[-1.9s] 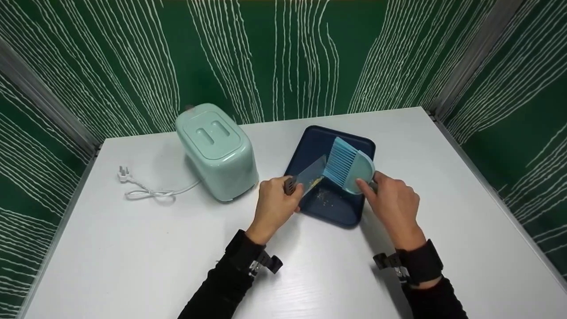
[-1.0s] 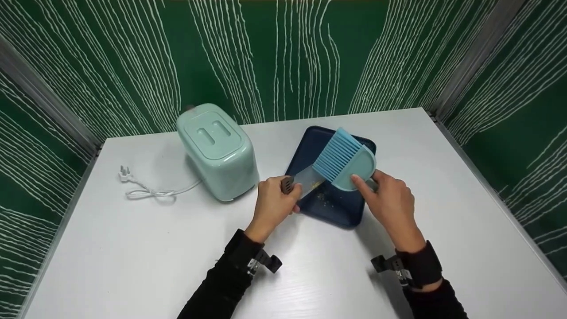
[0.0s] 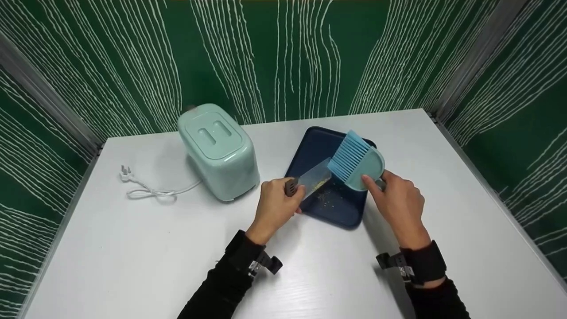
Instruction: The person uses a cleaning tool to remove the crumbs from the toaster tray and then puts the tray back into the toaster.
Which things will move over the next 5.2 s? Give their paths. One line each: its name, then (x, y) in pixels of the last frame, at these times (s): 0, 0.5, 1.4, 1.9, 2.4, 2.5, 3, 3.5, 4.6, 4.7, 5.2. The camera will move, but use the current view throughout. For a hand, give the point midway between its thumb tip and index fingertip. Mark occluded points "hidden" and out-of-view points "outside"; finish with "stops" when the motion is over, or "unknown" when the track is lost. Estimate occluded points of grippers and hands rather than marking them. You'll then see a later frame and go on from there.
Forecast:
light blue hand brush: (359, 165) (365, 162) (338, 180) (337, 181) (342, 181) (344, 180) (353, 174) (363, 166) (340, 194) stops
right hand: (382, 182) (386, 179) (360, 191) (365, 197) (371, 195) (374, 194) (382, 191) (387, 180) (359, 197) (359, 197) (365, 193)

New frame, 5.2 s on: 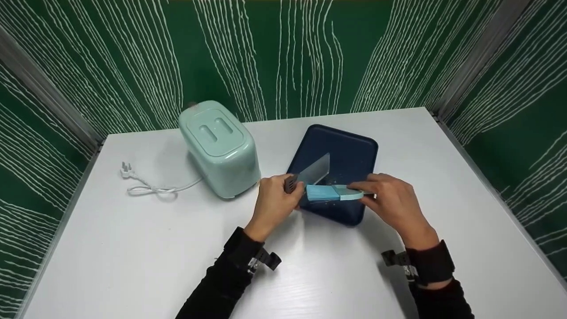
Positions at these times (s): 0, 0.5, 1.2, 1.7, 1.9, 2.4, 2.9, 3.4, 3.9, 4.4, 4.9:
light blue hand brush: (338, 192) (344, 188) (353, 180) (365, 171) (362, 171) (356, 175) (359, 174) (354, 176) (364, 172) (351, 181) (349, 189)
right hand: (366, 191) (373, 186) (383, 183) (389, 175) (386, 174) (385, 180) (386, 178) (381, 181) (391, 179) (375, 193) (366, 190)

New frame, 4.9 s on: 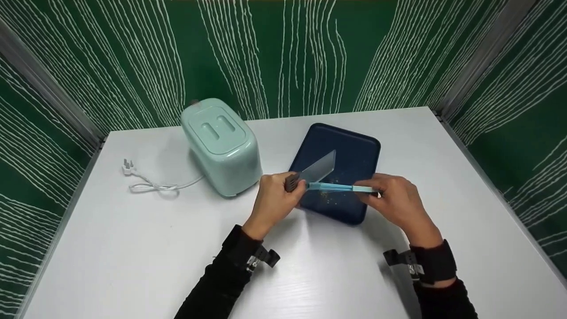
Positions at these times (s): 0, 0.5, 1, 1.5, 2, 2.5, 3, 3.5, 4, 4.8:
light blue hand brush: (351, 188) (349, 183) (357, 175) (369, 161) (366, 157) (360, 161) (356, 169) (361, 163) (357, 165) (357, 170)
right hand: (368, 190) (377, 185) (387, 177) (397, 178) (394, 182) (390, 184) (383, 186) (389, 184) (385, 184) (386, 189)

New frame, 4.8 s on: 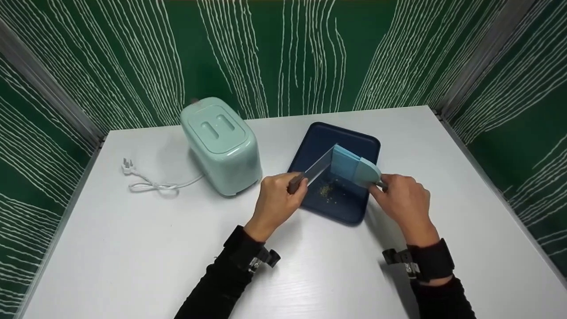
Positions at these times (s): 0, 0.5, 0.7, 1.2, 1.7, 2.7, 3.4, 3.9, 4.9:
light blue hand brush: (357, 169) (363, 171) (351, 191) (335, 207) (340, 197) (342, 199) (347, 188) (350, 186) (355, 182)
left hand: (311, 186) (309, 183) (312, 179) (321, 177) (323, 179) (317, 176) (320, 179) stops
right hand: (386, 188) (391, 192) (374, 202) (357, 216) (363, 208) (363, 210) (370, 202) (372, 200) (377, 197)

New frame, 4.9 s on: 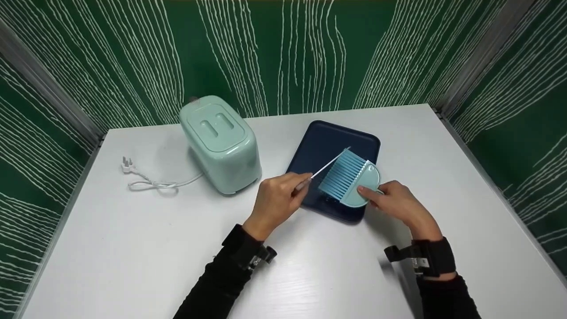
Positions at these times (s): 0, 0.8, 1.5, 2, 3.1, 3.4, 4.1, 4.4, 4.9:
light blue hand brush: (354, 181) (349, 183) (346, 187) (349, 183) (350, 185) (354, 179) (368, 170) (377, 167) (399, 165)
metal toaster crumb tray: (323, 167) (322, 167) (322, 165) (323, 166) (319, 163) (316, 162) (313, 160) (311, 159) (309, 157)
left hand: (321, 179) (320, 178) (319, 178) (320, 178) (316, 175) (313, 173) (310, 176) stops
right hand: (376, 196) (372, 198) (373, 200) (373, 198) (374, 200) (376, 193) (389, 186) (396, 185) (415, 183)

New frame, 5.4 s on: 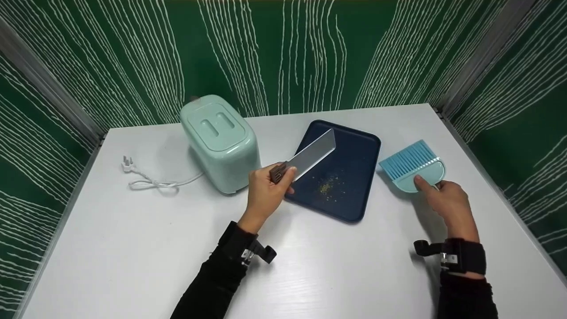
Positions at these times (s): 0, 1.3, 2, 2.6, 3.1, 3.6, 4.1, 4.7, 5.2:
light blue hand brush: (415, 170) (424, 183) stops
metal toaster crumb tray: (308, 157) (308, 157) (309, 157) (310, 157) (311, 157) (317, 162) (327, 169) (332, 167) (333, 165)
left hand: (306, 173) (306, 173) (306, 173) (308, 173) (308, 174) (314, 179) (326, 183) (330, 187) (334, 189)
right hand: (435, 183) (445, 195) (444, 193) (431, 180) (399, 174) (360, 180) (329, 192) (328, 191) (333, 195)

